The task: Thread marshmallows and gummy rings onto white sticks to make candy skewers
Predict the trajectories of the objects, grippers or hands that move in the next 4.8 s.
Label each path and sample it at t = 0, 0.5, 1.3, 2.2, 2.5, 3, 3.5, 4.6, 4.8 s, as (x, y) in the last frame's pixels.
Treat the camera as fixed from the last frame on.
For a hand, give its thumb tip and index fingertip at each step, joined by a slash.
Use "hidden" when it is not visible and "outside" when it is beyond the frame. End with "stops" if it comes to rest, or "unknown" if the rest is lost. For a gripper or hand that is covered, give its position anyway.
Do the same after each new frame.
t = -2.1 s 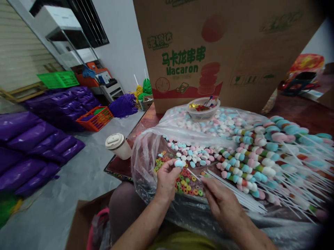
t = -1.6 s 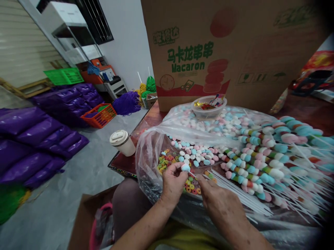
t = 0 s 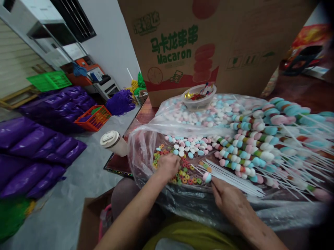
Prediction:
white skewer stick: (211, 181) (204, 183) (208, 181) (207, 183) (204, 180) (200, 179) (181, 150) (195, 159) (195, 161)
blue and pink marshmallow: (207, 178) (199, 178) (204, 178) (203, 179) (200, 177) (196, 175) (178, 147) (193, 152) (192, 154)
left hand: (180, 162)/(181, 164) (184, 162)/(180, 163) (183, 166)/(184, 167) (185, 168)/(187, 167) (185, 168)/(189, 166) (186, 171)/(191, 169) (173, 153)/(176, 150) (188, 164)/(185, 154) (188, 163)/(183, 156)
right hand: (212, 183)/(207, 183) (208, 187)/(201, 185) (211, 184)/(208, 189) (210, 185)/(209, 191) (206, 184)/(203, 187) (203, 183)/(199, 185) (181, 153)/(179, 153) (187, 159)/(187, 162) (188, 161)/(189, 164)

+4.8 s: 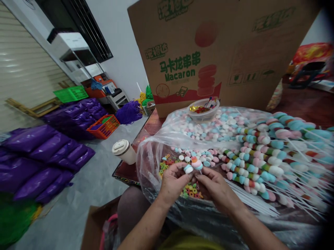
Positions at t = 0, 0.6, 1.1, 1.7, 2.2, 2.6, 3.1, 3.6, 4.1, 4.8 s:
white skewer stick: (200, 172) (203, 190) (203, 189) (198, 191) (198, 200) (223, 195) (208, 197) (215, 194) (206, 196) (203, 192)
blue and pink marshmallow: (198, 165) (199, 186) (198, 185) (194, 186) (195, 195) (219, 191) (205, 193) (211, 190) (202, 192) (199, 187)
blue and white marshmallow: (188, 169) (182, 169) (182, 171) (187, 180) (190, 189) (211, 182) (196, 186) (203, 183) (193, 184) (191, 178)
red-orange gummy ring: (195, 160) (194, 181) (194, 182) (202, 183) (209, 185) (215, 186) (200, 189) (207, 187) (197, 188) (195, 183)
left hand: (194, 175)/(189, 167) (185, 171)/(181, 167) (184, 175)/(183, 169) (185, 187)/(188, 179) (189, 181)/(195, 185) (192, 175)/(194, 175) (191, 181)/(192, 179) (188, 172)/(189, 171) (188, 173)/(186, 173) (186, 170)/(184, 168)
right hand: (194, 173)/(195, 176) (206, 193)/(202, 198) (207, 195)/(203, 199) (201, 196)/(196, 198) (197, 200)/(190, 201) (224, 197)/(218, 200) (212, 203)/(207, 208) (217, 198)/(211, 200) (212, 203)/(205, 202) (207, 200)/(202, 205)

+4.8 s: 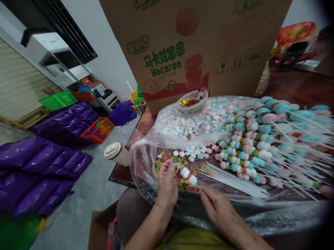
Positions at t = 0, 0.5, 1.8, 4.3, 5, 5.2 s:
white skewer stick: (197, 185) (197, 187) (197, 168) hidden hidden hidden
blue and pink marshmallow: (193, 181) (195, 181) (195, 162) hidden hidden hidden
blue and white marshmallow: (185, 173) (192, 174) (193, 154) hidden hidden hidden
white marshmallow: hidden hidden hidden hidden (171, 166) (164, 169)
red-orange gummy ring: (189, 177) (193, 178) (194, 158) hidden hidden hidden
left hand: (178, 166)/(177, 163) (190, 165)/(192, 168) (191, 173)/(188, 168) (169, 160)/(171, 157) (170, 165)/(169, 163) (164, 170)/(163, 166)
right hand: (201, 192)/(197, 198) (199, 191)/(193, 193) (192, 168)/(189, 170) unknown

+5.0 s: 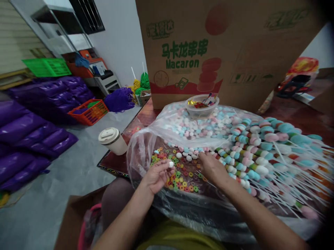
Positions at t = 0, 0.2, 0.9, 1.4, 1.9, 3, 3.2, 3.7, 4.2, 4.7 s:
white skewer stick: hidden (209, 181) (183, 183) (195, 181) (195, 186) (202, 178) (203, 176) (196, 191) (201, 192) (196, 193)
white marshmallow: (171, 164) (164, 166) (180, 174) (181, 174) (176, 170) (182, 178) (182, 178) (176, 174) (179, 174) (178, 179)
left hand: (170, 163)/(169, 161) (164, 167)/(163, 163) (183, 176)/(181, 171) (185, 178)/(181, 169) (179, 175)/(174, 166) (184, 181)/(182, 175) (184, 181)/(181, 176) (180, 177)/(177, 171) (179, 179)/(180, 172) (178, 185)/(182, 179)
right hand: (202, 162)/(200, 162) (196, 157)/(195, 159) (190, 182)/(182, 174) (185, 175)/(183, 177) (194, 189)/(185, 177) (204, 159)/(203, 161) (207, 161)/(203, 162) (197, 194)/(189, 185) (196, 191)/(188, 181) (195, 194)/(188, 193)

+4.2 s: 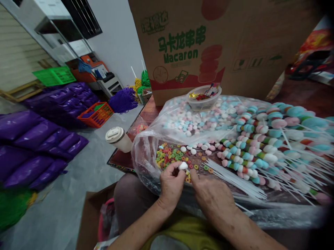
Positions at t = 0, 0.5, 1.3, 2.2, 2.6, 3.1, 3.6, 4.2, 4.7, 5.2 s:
white skewer stick: (206, 182) (202, 183) (212, 177) (200, 183) (210, 178) (202, 177) (202, 174) (202, 178) stops
white marshmallow: (183, 166) (183, 171) (210, 175) (196, 181) (207, 175) (199, 175) (199, 172) (198, 176) stops
yellow gummy ring: hidden hidden hidden (193, 179) (203, 172) (195, 172) (195, 170) (194, 173) stops
left hand: (183, 170)/(184, 164) (183, 176)/(187, 170) (188, 157)/(188, 158) (193, 171)/(190, 172) (187, 158)/(186, 159) (187, 161)/(183, 161) (184, 159)/(181, 157) (184, 161)/(183, 161) (183, 159)/(183, 159) (188, 164)/(187, 164)
right hand: (201, 181)/(192, 172) (201, 184)/(194, 183) (214, 181)/(210, 182) (208, 187)/(200, 189) (213, 181)/(208, 185) (208, 182)/(203, 184) (206, 181)/(201, 183) (209, 184)/(201, 185) (209, 183)/(202, 185) (209, 185)/(203, 187)

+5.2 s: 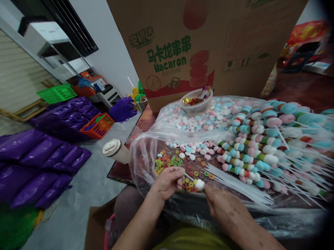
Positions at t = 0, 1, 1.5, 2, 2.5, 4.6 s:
white skewer stick: (203, 187) (195, 165) (196, 167) (203, 176) (203, 184) (234, 177)
white marshmallow: (199, 185) (192, 160) (192, 160) (199, 173) (200, 181) (230, 172)
white marshmallow: hidden (186, 165) (189, 170) (179, 167) (179, 168) (222, 162)
yellow gummy ring: (195, 182) (189, 155) (190, 154) (194, 169) (194, 178) (226, 168)
left hand: (185, 173)/(185, 173) (186, 165)/(185, 163) (186, 168)/(187, 166) (183, 169)/(181, 164) (181, 172)/(180, 166) unknown
right hand: (210, 195)/(204, 197) (189, 165)/(189, 164) (191, 171)/(191, 170) (200, 181)/(200, 189) (209, 190)/(207, 195) (223, 179)/(220, 182)

